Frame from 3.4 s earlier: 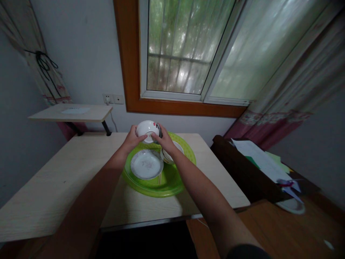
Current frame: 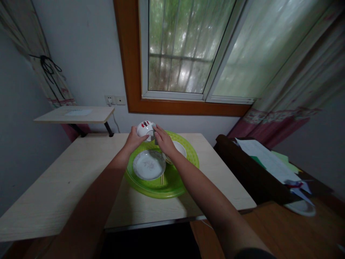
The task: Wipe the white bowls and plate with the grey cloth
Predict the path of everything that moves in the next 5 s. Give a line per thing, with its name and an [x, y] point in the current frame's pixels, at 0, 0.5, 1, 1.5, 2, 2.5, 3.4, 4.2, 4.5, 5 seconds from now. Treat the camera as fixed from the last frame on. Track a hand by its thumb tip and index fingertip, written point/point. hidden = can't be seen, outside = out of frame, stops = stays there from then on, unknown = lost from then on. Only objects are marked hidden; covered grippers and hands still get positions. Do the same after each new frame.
white bowl with red pattern: [146, 130] [149, 134] [149, 135] [150, 135] [148, 134] [151, 135] [152, 135] [151, 135] [150, 135] [147, 131]
grey cloth: [154, 132] [150, 129] [153, 131] [151, 131] [155, 131] [157, 130] [161, 133] [159, 133] [154, 131] [154, 127]
left hand: [148, 136]/[140, 130] [149, 141]/[145, 131] [150, 140]/[145, 130] [150, 141]/[146, 131] [150, 139]/[143, 130] [152, 142]/[147, 132] [152, 142]/[147, 133] [151, 143]/[147, 133] [151, 142]/[146, 134] [149, 139]/[142, 131]
right hand: [155, 133]/[152, 127] [150, 142]/[144, 140] [154, 135]/[150, 131] [149, 141]/[146, 141] [154, 134]/[149, 131] [155, 133]/[153, 125] [153, 141]/[155, 126] [159, 130]/[156, 125] [154, 135]/[150, 127] [152, 135]/[148, 127]

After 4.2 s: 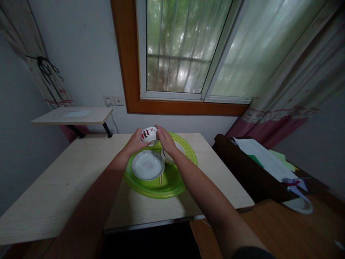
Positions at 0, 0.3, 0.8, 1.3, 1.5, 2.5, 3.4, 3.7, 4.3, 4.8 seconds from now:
grey cloth: [158, 134] [153, 131] [152, 128] [153, 127] [150, 126] [156, 129] [159, 132] [151, 130] [157, 131] [161, 132]
left hand: [149, 143]/[145, 134] [149, 142]/[144, 134] [148, 139]/[140, 131] [146, 137]/[138, 131] [145, 137]/[138, 131] [150, 144]/[146, 136] [150, 142]/[144, 134] [150, 143]/[145, 136] [150, 142]/[143, 133] [152, 145]/[146, 136]
right hand: [158, 131]/[154, 126] [152, 136]/[149, 128] [151, 136]/[147, 127] [150, 138]/[147, 127] [145, 143]/[140, 132] [151, 137]/[148, 129] [160, 129]/[156, 125] [150, 138]/[145, 132] [159, 129]/[156, 125] [162, 129]/[157, 127]

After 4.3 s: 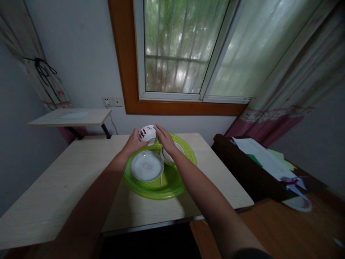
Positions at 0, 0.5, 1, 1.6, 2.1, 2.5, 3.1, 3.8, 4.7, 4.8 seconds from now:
white bowl with red pattern: [148, 135] [151, 139] [146, 135] [145, 131] [150, 139] [144, 131] [150, 139] [144, 130] [143, 130] [141, 129]
grey cloth: [156, 132] [160, 133] [148, 131] [156, 134] [153, 132] [148, 130] [154, 132] [154, 133] [148, 127] [148, 128]
left hand: [149, 142]/[142, 134] [151, 146]/[145, 137] [148, 141]/[141, 134] [147, 138]/[138, 132] [150, 146]/[145, 138] [145, 138]/[137, 131] [150, 146]/[145, 138] [146, 137]/[137, 131] [144, 138]/[136, 132] [144, 136]/[135, 131]
right hand: [158, 130]/[155, 125] [161, 129]/[156, 128] [149, 137]/[142, 134] [157, 131]/[155, 125] [154, 134]/[148, 130] [149, 137]/[145, 128] [154, 134]/[151, 127] [154, 133]/[152, 125] [148, 139]/[142, 131] [149, 137]/[145, 130]

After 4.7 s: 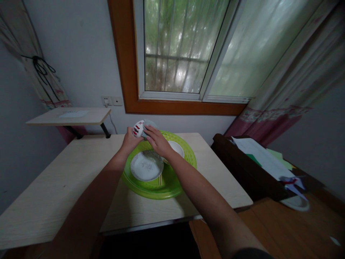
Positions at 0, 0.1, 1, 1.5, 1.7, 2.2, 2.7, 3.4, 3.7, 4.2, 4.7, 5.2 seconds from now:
white bowl with red pattern: [142, 129] [140, 128] [148, 132] [148, 135] [148, 135] [147, 136] [145, 135] [147, 135] [145, 135] [148, 134] [149, 137] [142, 129]
grey cloth: [148, 127] [148, 127] [160, 131] [156, 132] [155, 130] [151, 132] [144, 130] [151, 130] [145, 130] [158, 133] [148, 132] [146, 128]
left hand: [144, 137]/[135, 131] [143, 135]/[134, 130] [147, 139]/[140, 130] [149, 144]/[142, 135] [149, 143]/[142, 135] [149, 143]/[143, 136] [145, 141]/[139, 134] [149, 143]/[142, 135] [147, 140]/[140, 134] [149, 142]/[141, 135] [149, 144]/[143, 138] [145, 138]/[136, 132]
right hand: [147, 138]/[142, 131] [149, 136]/[144, 129] [150, 136]/[157, 123] [148, 142]/[153, 124] [150, 137]/[157, 121] [152, 134]/[151, 125] [143, 142]/[138, 133] [152, 134]/[150, 125] [146, 139]/[141, 130] [159, 129]/[155, 124] [148, 138]/[145, 129] [148, 137]/[143, 128]

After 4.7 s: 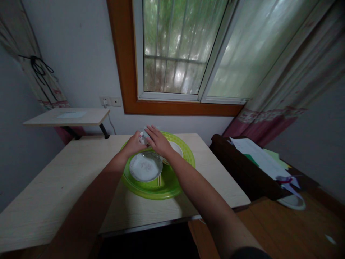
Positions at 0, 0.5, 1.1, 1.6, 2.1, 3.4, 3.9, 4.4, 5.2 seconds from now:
white bowl with red pattern: [148, 137] [141, 129] [146, 134] [147, 137] [144, 133] [147, 136] [147, 136] [144, 132] [141, 129]
grey cloth: [148, 133] [145, 129] [155, 131] [146, 132] [148, 131] [151, 132] [149, 130] [155, 131] [153, 134]
left hand: [148, 145]/[143, 138] [144, 139]/[135, 132] [148, 142]/[140, 135] [148, 144]/[142, 137] [147, 141]/[139, 135] [148, 144]/[141, 136] [148, 144]/[143, 135] [147, 140]/[138, 134] [145, 136]/[135, 131]
right hand: [147, 139]/[144, 130] [147, 137]/[143, 129] [157, 130]/[154, 125] [148, 138]/[143, 130] [151, 135]/[147, 126] [148, 140]/[149, 127] [150, 135]/[147, 127] [155, 132]/[152, 125] [153, 133]/[150, 128]

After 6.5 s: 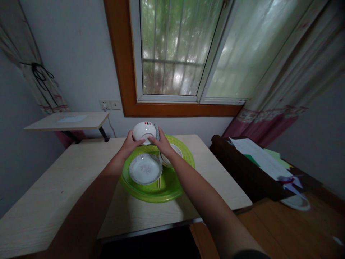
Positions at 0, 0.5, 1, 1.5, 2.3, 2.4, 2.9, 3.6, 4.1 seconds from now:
white bowl with red pattern: [144, 132] [146, 137] [146, 138] [147, 139] [149, 144] [150, 144] [150, 141] [150, 144] [146, 137]
grey cloth: [157, 132] [152, 135] [144, 135] [157, 133] [154, 140] [155, 140] [160, 135] [151, 139] [157, 132]
left hand: [145, 140]/[138, 134] [148, 145]/[141, 135] [147, 147]/[142, 139] [148, 147]/[141, 140] [149, 152]/[146, 143] [149, 152]/[146, 143] [150, 149]/[143, 141] [148, 151]/[146, 143] [148, 144]/[140, 138]
right hand: [149, 137]/[155, 124] [148, 143]/[149, 128] [143, 146]/[139, 135] [158, 131]/[154, 131] [154, 134]/[150, 139] [154, 133]/[151, 139] [159, 131]/[159, 137] [149, 138]/[149, 139] [157, 131]/[154, 128]

